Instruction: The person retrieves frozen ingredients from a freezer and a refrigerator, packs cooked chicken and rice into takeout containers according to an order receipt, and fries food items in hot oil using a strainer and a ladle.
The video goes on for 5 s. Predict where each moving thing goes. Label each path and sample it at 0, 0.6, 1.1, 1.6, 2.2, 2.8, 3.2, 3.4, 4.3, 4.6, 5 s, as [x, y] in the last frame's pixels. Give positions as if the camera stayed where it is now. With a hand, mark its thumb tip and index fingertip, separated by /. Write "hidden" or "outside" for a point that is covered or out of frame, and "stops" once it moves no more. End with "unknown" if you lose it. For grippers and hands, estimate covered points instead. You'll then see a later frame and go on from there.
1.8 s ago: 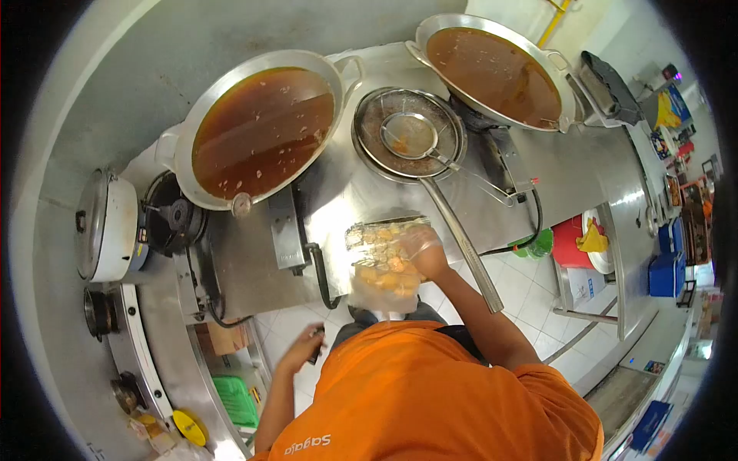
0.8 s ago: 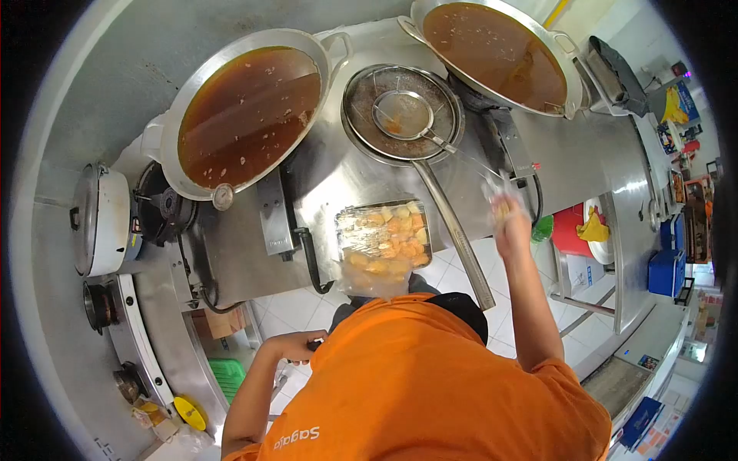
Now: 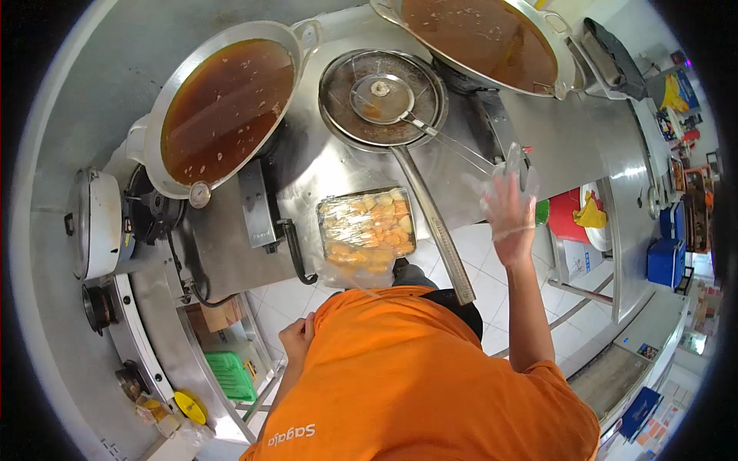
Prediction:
clear plastic bag with a few yellow pieces: [359, 260] [359, 260] [359, 260] [359, 260] [359, 260] [359, 260] [359, 260] [352, 266] [353, 224] [359, 226] [330, 229]
left hand: [310, 314]/[310, 327] [318, 316]/[313, 303] outside outside [419, 367]/[416, 366] [416, 366]/[411, 361] [342, 333]/[341, 324] [317, 294]/[319, 282] [342, 218]/[346, 195] [341, 202]/[334, 219] [297, 179]/[303, 203]
right hand: [537, 196]/[509, 173] [546, 231]/[479, 176] outside/[338, 290] outside/[340, 409] [414, 205]/[341, 183] [469, 219]/[360, 195] [380, 243]/[325, 219] [338, 270]/[350, 276] [370, 224]/[370, 220] [382, 229]/[381, 210] [334, 246]/[350, 241]

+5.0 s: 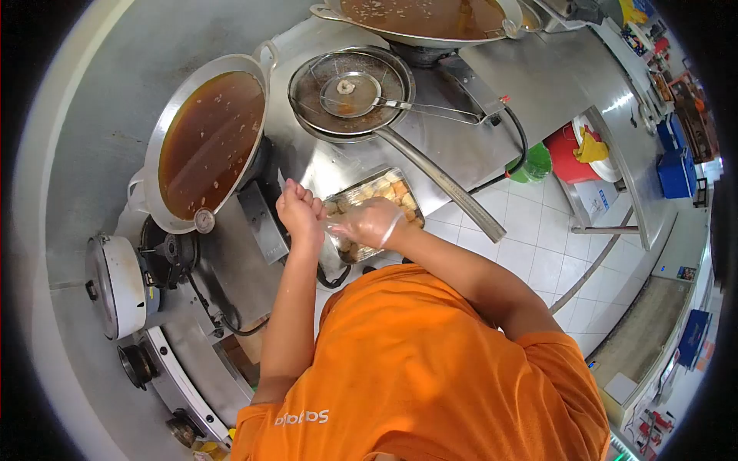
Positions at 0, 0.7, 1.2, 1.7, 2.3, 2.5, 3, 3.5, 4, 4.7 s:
metal tray of frozen food covered in plastic wrap: [375, 210] [375, 210] [375, 210] [375, 210] [375, 210] [375, 210] [375, 210] [375, 210] [375, 210] [378, 225]
clear plastic bag with a few yellow pieces: [336, 225] [350, 224] [347, 233] [354, 231] [361, 228] [370, 235] [357, 216] [339, 224] [287, 224] [297, 228]
handful of oblong yellow nuggets: hidden hidden hidden hidden hidden hidden [343, 202] [355, 102] [342, 98] [342, 98]
left hand: [287, 180]/[298, 200] [326, 216]/[307, 213] [344, 242]/[299, 235] [338, 238]/[342, 251] [356, 242]/[357, 254] [363, 263]/[356, 251] [333, 230]/[333, 227] [314, 250]/[317, 250] [287, 241]/[295, 236] [309, 253]/[309, 243]
right hand: [338, 233]/[353, 226] [374, 233]/[371, 232] [367, 256]/[363, 241] [374, 210]/[378, 211] [352, 250]/[357, 243] [346, 243]/[348, 234] [351, 230]/[334, 215] [343, 97]/[350, 105] [366, 240]/[372, 229] [385, 191]/[392, 190]

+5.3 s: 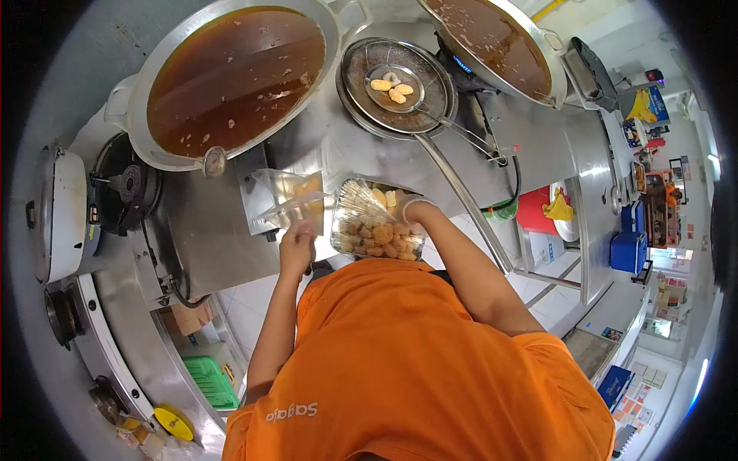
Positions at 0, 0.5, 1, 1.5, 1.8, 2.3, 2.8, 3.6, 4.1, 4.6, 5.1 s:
metal tray of frozen food covered in plastic wrap: [379, 221] [376, 222] [372, 224] [372, 224] [372, 224] [372, 224] [374, 222] [462, 291] [556, 312] [608, 313] [616, 322]
clear plastic bag with a few yellow pieces: [288, 201] [288, 201] [288, 203] [289, 207] [289, 207] [291, 207] [364, 229] [449, 295] [545, 307] [609, 310] [618, 319]
pale frozen food cubes: hidden [387, 202] [392, 156] [395, 98] [395, 98] [395, 98] [395, 98] hidden hidden hidden hidden
pale frozen food piece: hidden hidden hidden hidden [397, 200] [415, 106] [415, 106] hidden hidden hidden hidden
left hand: [307, 233]/[309, 224] [307, 233]/[308, 224] [305, 235]/[307, 229] [305, 239]/[309, 233] [308, 238]/[309, 232] [291, 218]/[288, 214] [337, 241]/[328, 228] [429, 305]/[426, 288] [537, 314]/[534, 308] [610, 309]/[607, 305] [618, 319]/[614, 316]
right hand: [390, 214]/[399, 195] [388, 208]/[385, 196] [381, 157]/[385, 149] [403, 195]/[403, 196] [397, 204]/[399, 201] [396, 165]/[404, 160] [411, 254]/[412, 248] [486, 322]/[478, 310] [580, 342]/[564, 321] [604, 341]/[598, 334] [606, 363]/[596, 364]

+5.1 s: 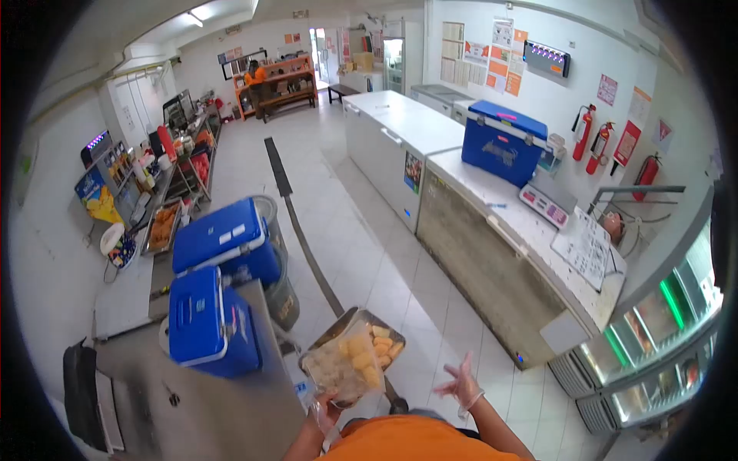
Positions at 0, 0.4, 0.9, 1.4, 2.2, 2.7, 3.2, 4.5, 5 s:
metal tray of frozen food covered in plastic wrap: [353, 356] [335, 271] [341, 174] [342, 145] [346, 116] [363, 113] [379, 110] [415, 132] [432, 141]
clear plastic bag with a few yellow pieces: [344, 365] [329, 272] [336, 171] [339, 142] [343, 114] [359, 112] [375, 109] [414, 128] [430, 133]
white chest freezer lid: [424, 130] [424, 130] [424, 130] [416, 123] [434, 92] [442, 95] [449, 98] [454, 91] [454, 91]
left hand: [335, 395]/[337, 380] [327, 290]/[328, 285] [331, 179]/[333, 180] [336, 145]/[337, 149] [337, 115]/[338, 118] unknown
right hand: [463, 360]/[465, 357] [403, 254]/[405, 260] [432, 213]/[436, 220] [389, 135]/[393, 133] [424, 76]/[429, 74] unknown

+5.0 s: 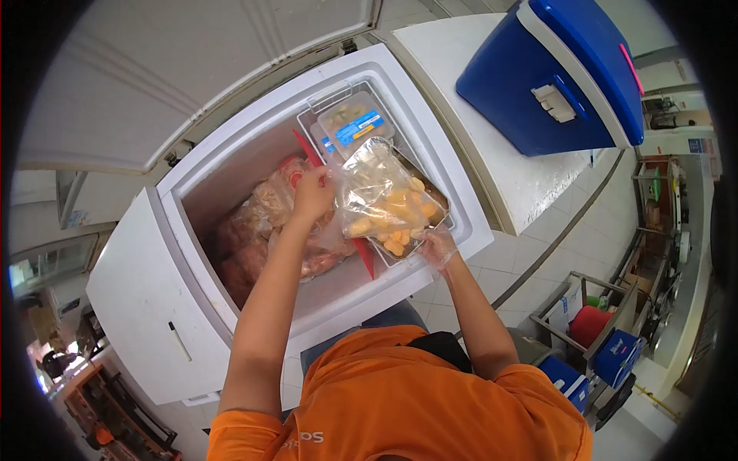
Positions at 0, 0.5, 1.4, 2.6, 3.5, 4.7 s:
metal tray of frozen food covered in plastic wrap: [392, 202] [395, 193] [389, 184] stops
clear plastic bag with a few yellow pieces: [371, 207] [325, 250] [369, 350] [416, 245] hidden hidden
left hand: [338, 185]/[334, 175] [290, 276]/[285, 254] [364, 371]/[351, 354] [410, 257]/[405, 244] [187, 350]/[177, 353] [319, 326]/[314, 321]
right hand: [418, 234]/[416, 212] [420, 230]/[417, 215] [359, 327]/[359, 333] [428, 237]/[426, 236] [413, 243]/[408, 242] [349, 206]/[350, 211]

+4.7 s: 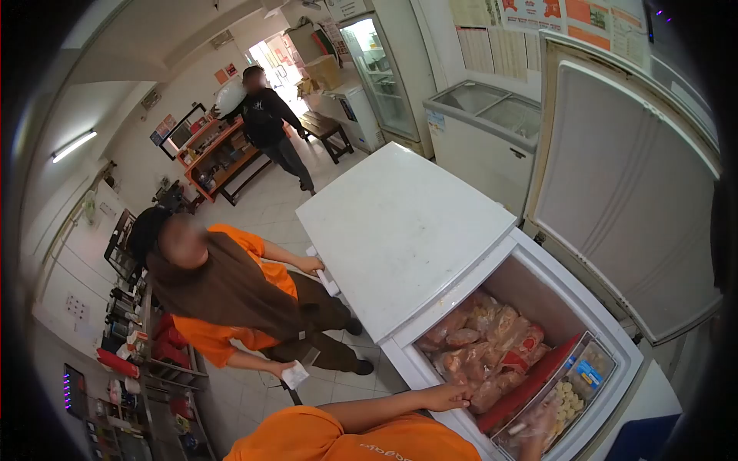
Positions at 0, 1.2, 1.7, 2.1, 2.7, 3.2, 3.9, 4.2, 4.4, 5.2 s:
labeled clear bag of yellow nuggets: [482, 310] [482, 310] [482, 310] [482, 310] [482, 310] [485, 308] [500, 308] [519, 393] [531, 423] [553, 429]
left hand: [467, 405]/[466, 399] [450, 410]/[449, 408] [446, 380]/[444, 378] [488, 303]/[487, 298] [488, 306]/[485, 311] [482, 299]/[483, 303] [498, 305]/[496, 308] [520, 355]/[518, 361] [539, 387]/[534, 393] [546, 441]/[554, 429]
right hand: [554, 399]/[547, 400] outside outside [504, 400]/[528, 388] [493, 435]/[504, 439] [491, 436]/[502, 439] [495, 440]/[510, 435] [544, 422]/[559, 406] [554, 452]/[557, 425] [569, 445]/[580, 434]

